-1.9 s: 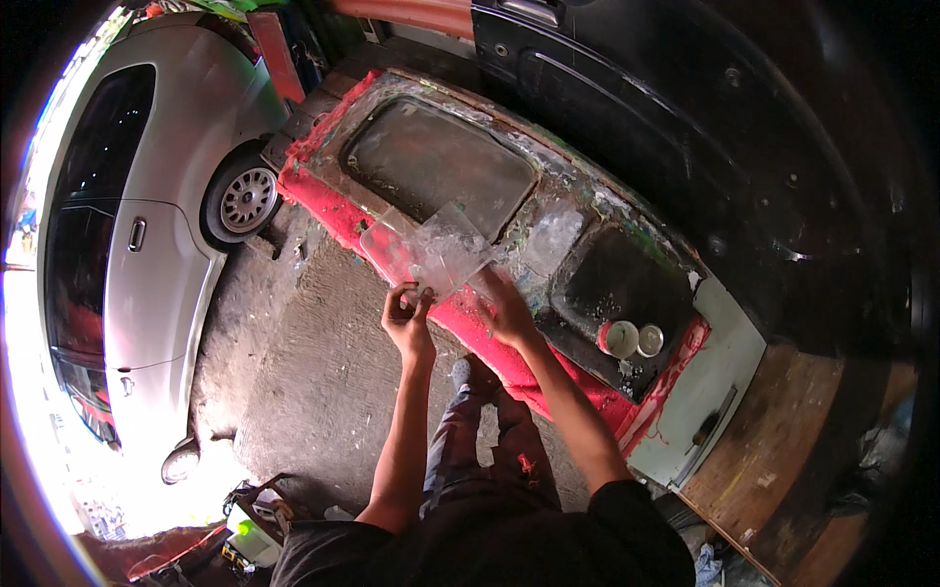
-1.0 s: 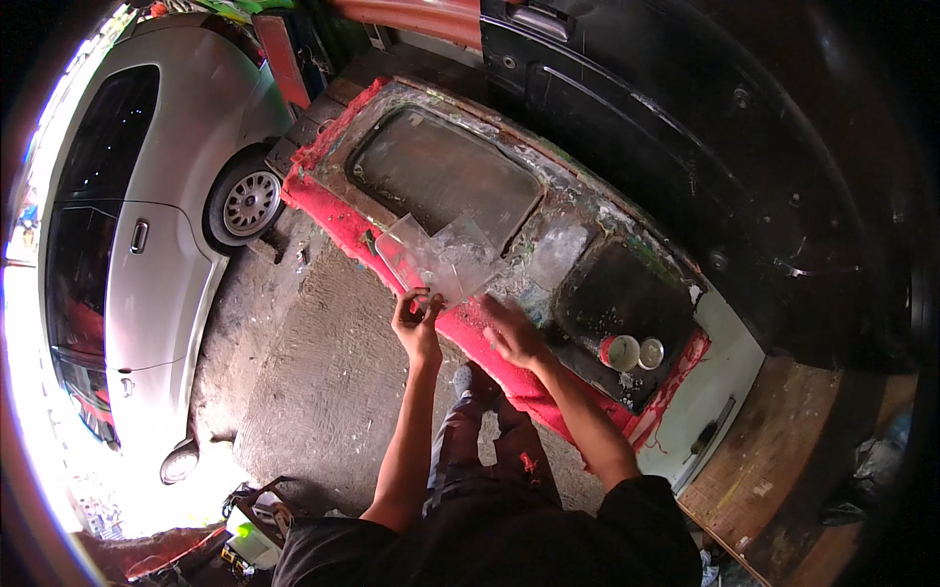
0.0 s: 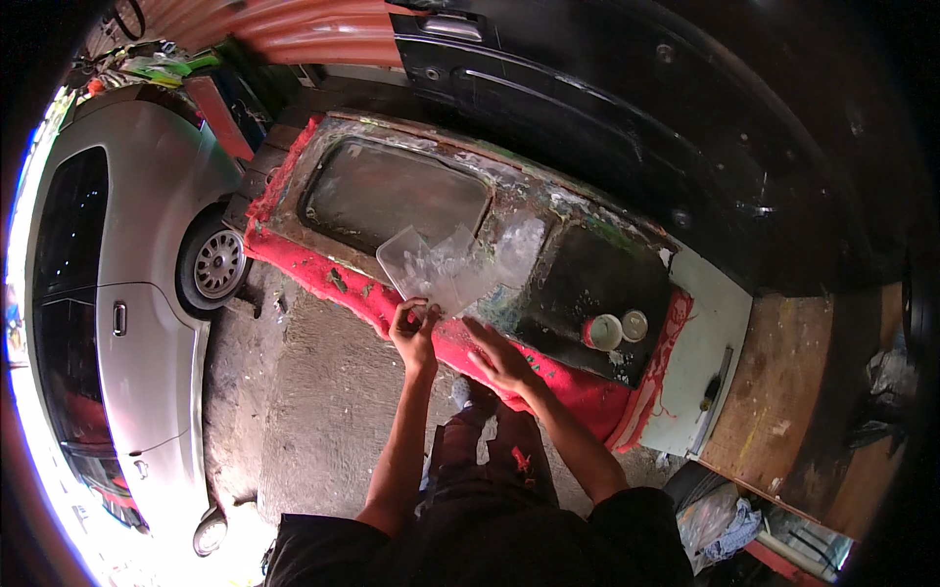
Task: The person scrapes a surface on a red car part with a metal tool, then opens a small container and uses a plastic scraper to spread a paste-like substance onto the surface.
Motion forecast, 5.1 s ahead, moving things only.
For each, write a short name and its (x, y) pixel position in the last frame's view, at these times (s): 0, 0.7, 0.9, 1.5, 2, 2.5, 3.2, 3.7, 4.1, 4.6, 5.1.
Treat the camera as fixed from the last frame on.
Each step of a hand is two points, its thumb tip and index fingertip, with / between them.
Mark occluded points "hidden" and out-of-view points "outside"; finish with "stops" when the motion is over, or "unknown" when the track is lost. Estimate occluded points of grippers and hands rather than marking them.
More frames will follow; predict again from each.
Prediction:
clear L-shaped plastic sheet: (439, 274) (424, 263) (421, 250) (408, 213) (425, 199) (408, 175) (447, 221) (440, 307) (427, 319) (404, 336) (465, 327)
left hand: (435, 307)/(424, 301) (425, 300)/(414, 294) (420, 285)/(409, 280) (411, 248)/(399, 244) (419, 234)/(411, 227) (396, 202)/(387, 194) (430, 255)/(421, 245) (440, 345)/(426, 338) (428, 364)/(415, 359) (412, 375)/(399, 372) (462, 363)/(450, 356)
right hand: (477, 346)/(480, 313) (462, 331)/(459, 297) (517, 255)/(542, 229) (475, 257)/(487, 223) (574, 233)/(601, 225) (521, 256)/(548, 238) (484, 322)/(500, 293) (523, 339)/(542, 314) (499, 354)/(497, 325) (479, 326)/(478, 299) (571, 352)/(602, 328)

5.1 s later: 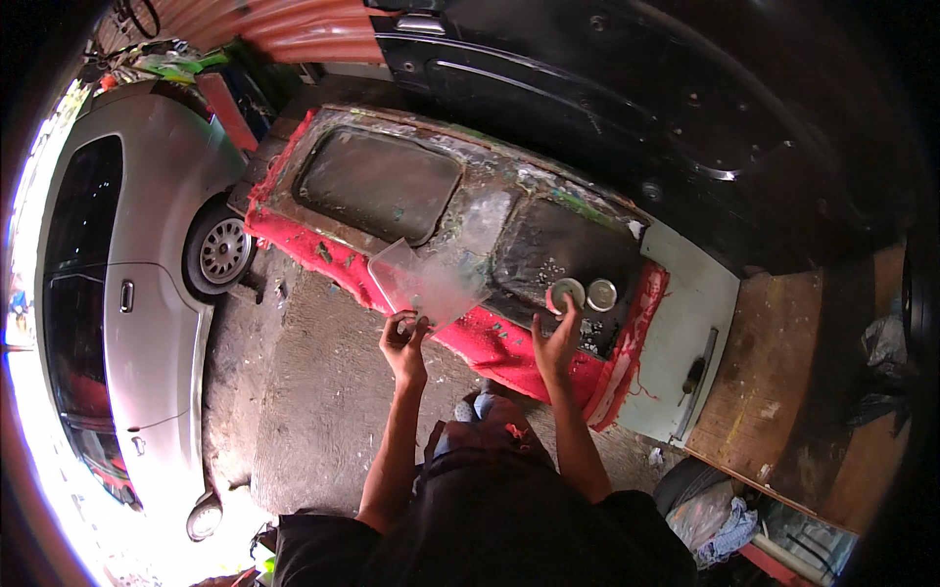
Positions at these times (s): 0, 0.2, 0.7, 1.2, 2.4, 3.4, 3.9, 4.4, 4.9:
clear L-shaped plastic sheet: (429, 286) (455, 267) (431, 242) (408, 220) (517, 262) (458, 240) (390, 220) (449, 214) (512, 220)
small red can of paste: (566, 296) (565, 298) (540, 285) (463, 247) stops
round metal can lid: (601, 295) (601, 295) (601, 295) (601, 295) (601, 295) (571, 270) (461, 240) stops
left hand: (425, 320)/(413, 312) (447, 305)/(438, 296) (424, 280)/(415, 271) (396, 251)/(387, 242) (495, 290)/(489, 278) (452, 274)/(441, 267) (389, 252)/(378, 247) (433, 248)/(425, 240) (493, 252)/(485, 242)
right hand: (536, 317)/(567, 294) (549, 307)/(590, 283) (523, 293)/(559, 275) (450, 262)/(483, 240) (553, 335)/(574, 318) (557, 279)/(590, 257) (456, 259)/(481, 223) (500, 285)/(516, 263) (507, 289)/(517, 270)

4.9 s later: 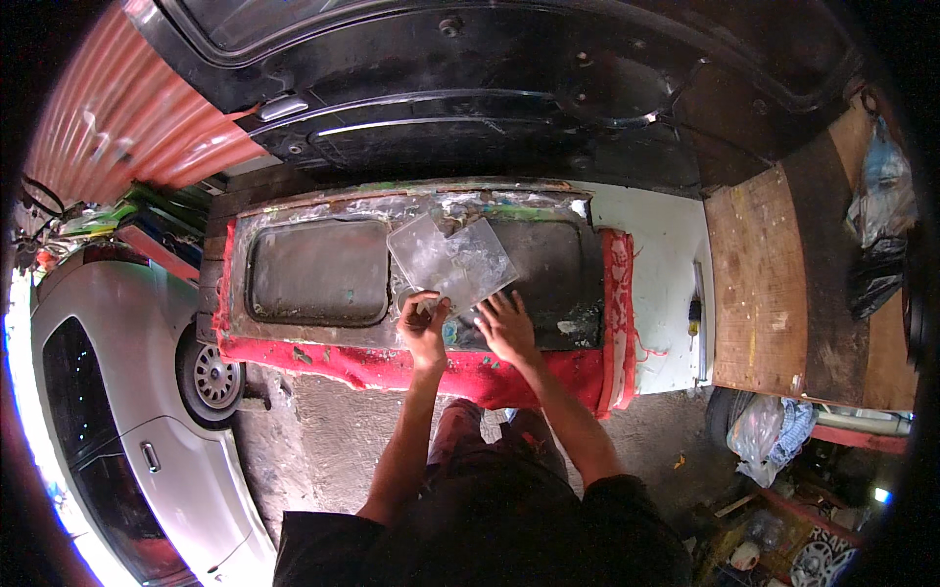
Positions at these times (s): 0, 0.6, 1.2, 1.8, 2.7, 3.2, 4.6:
clear L-shaped plastic sheet: (451, 264) (506, 268) (534, 271) (503, 272) (446, 300) (410, 339) (516, 308)
left hand: (447, 303)/(435, 298) (496, 306)/(488, 300) (523, 304)/(514, 299) (499, 311)/(489, 308) (453, 337)/(440, 335) (418, 373)/(407, 369) (487, 338)/(488, 309)
right hand: (479, 321)/(480, 299) (580, 317)/(594, 287) (574, 348)/(571, 318) (574, 274)/(589, 249) (544, 302)/(541, 270) (495, 325)/(498, 303) (546, 323)/(548, 313)

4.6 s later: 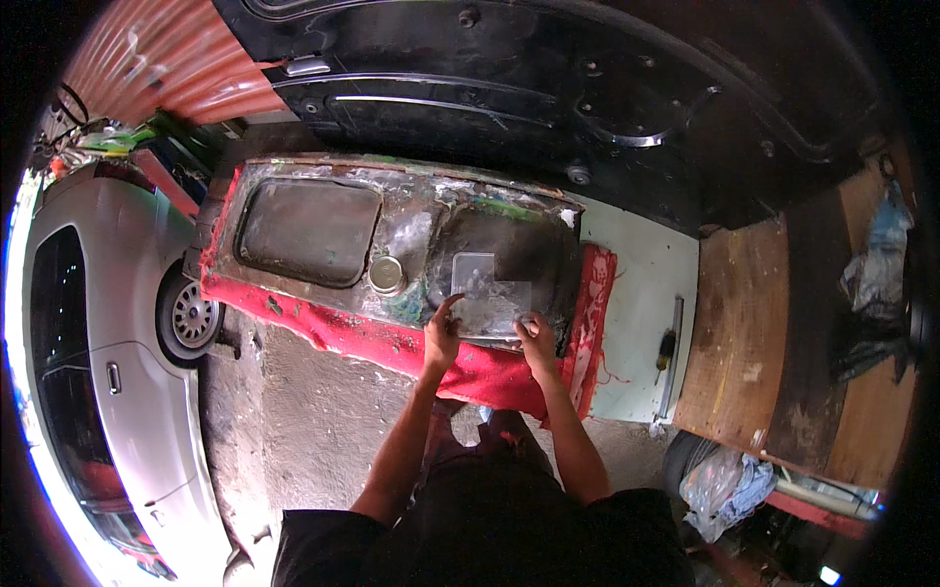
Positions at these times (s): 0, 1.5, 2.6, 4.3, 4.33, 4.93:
clear L-shaped plastic sheet: (486, 301) (466, 274) stops
small red can of paste: (386, 277) (386, 277) (386, 277) (390, 293) (390, 295) (413, 296)
round metal can lid: (385, 273) (388, 273) (541, 305) stops
small plastic scraper: (524, 323) (448, 299) (565, 321) (416, 286) (416, 288) (439, 290)
left hand: (452, 325)/(459, 296) (411, 292)/(375, 261) (538, 314)/(532, 302) (413, 308)/(388, 276) (414, 309)/(389, 276) (438, 300)/(409, 271)
right hand: (515, 324)/(519, 316) (453, 302)/(457, 305) (571, 330)/(570, 332) (422, 290)/(426, 284) (423, 291)/(426, 284) (434, 297)/(440, 284)

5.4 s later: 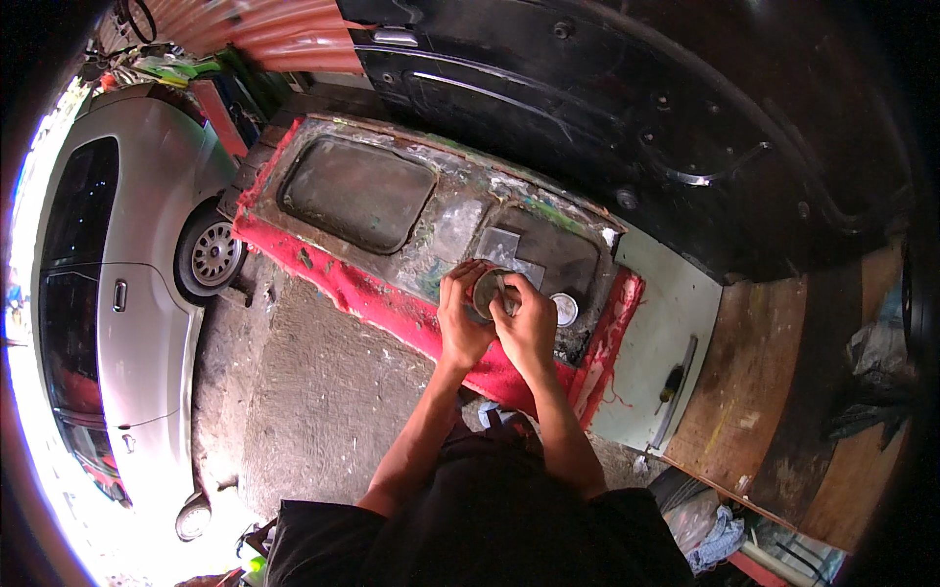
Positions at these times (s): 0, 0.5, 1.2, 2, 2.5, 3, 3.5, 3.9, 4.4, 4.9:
small red can of paste: (491, 292) (492, 303) (488, 304) (474, 304) (475, 301) (477, 298) (468, 298) (460, 298) (461, 296) (461, 288)
small plastic scraper: (504, 296) (506, 304) (500, 303) (493, 307) (496, 307) (500, 307) (483, 310) (475, 303) (473, 300) (476, 290)
left hand: (500, 299)/(484, 266) (502, 306)/(485, 275) (498, 306)/(476, 273) (487, 305)/(463, 275) (488, 308)/(466, 282) (487, 308)/(474, 284) (476, 312)/(468, 286) (468, 310)/(462, 280) (465, 310)/(459, 275) (469, 303)/(453, 268)
right hand: (496, 297)/(503, 285) (498, 306)/(508, 292) (494, 306)/(499, 289) (487, 309)/(495, 293) (481, 309)/(491, 295) (484, 307)/(487, 295) (482, 304)/(489, 309) (485, 305)/(486, 302) (488, 302)/(488, 304) (494, 297)/(495, 302)

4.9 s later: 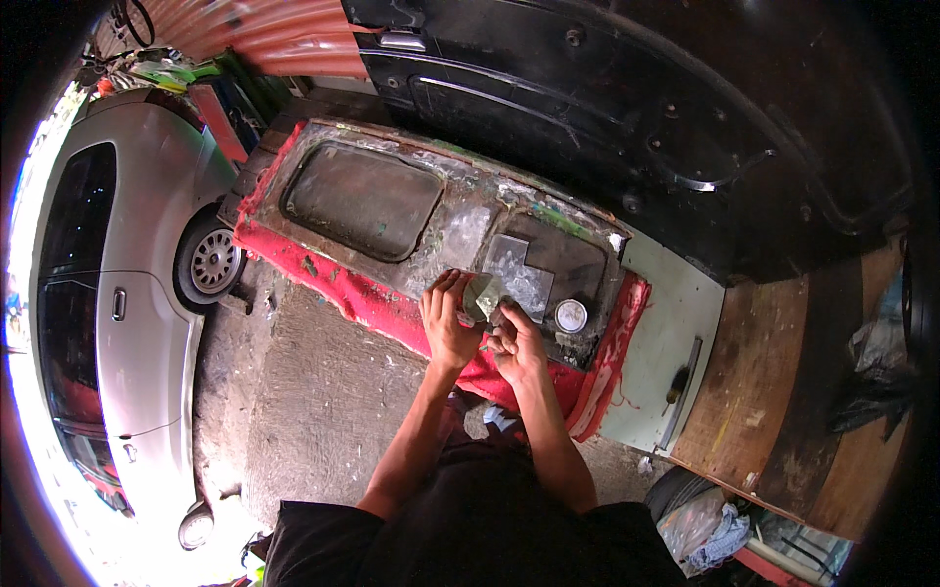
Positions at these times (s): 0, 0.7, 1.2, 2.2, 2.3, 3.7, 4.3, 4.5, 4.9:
small red can of paste: (474, 296) (531, 319) (621, 367) (653, 369) stops
round metal can lid: (570, 316) (570, 316) (570, 316) (570, 316) (570, 316) (632, 350) (656, 370) stops
small plastic scraper: (489, 298) (570, 330) (653, 373) (659, 363) (652, 358) (655, 357) (680, 374) (674, 369) (634, 352)
left hand: (481, 311)/(467, 276) (541, 338)/(527, 298) (625, 383)/(624, 348) (639, 382)/(642, 347) (634, 378)/(634, 344) (622, 367)/(623, 337) (646, 387)/(647, 355) (639, 387)/(634, 357) (576, 395)/(562, 378)
right hand: (507, 305)/(508, 309) (587, 334)/(586, 338) (663, 379)/(661, 380) (666, 368)/(664, 367) (661, 363)/(660, 363) (666, 362)/(663, 364) (687, 381)/(686, 383) (683, 375)/(682, 377) (644, 357)/(644, 357)

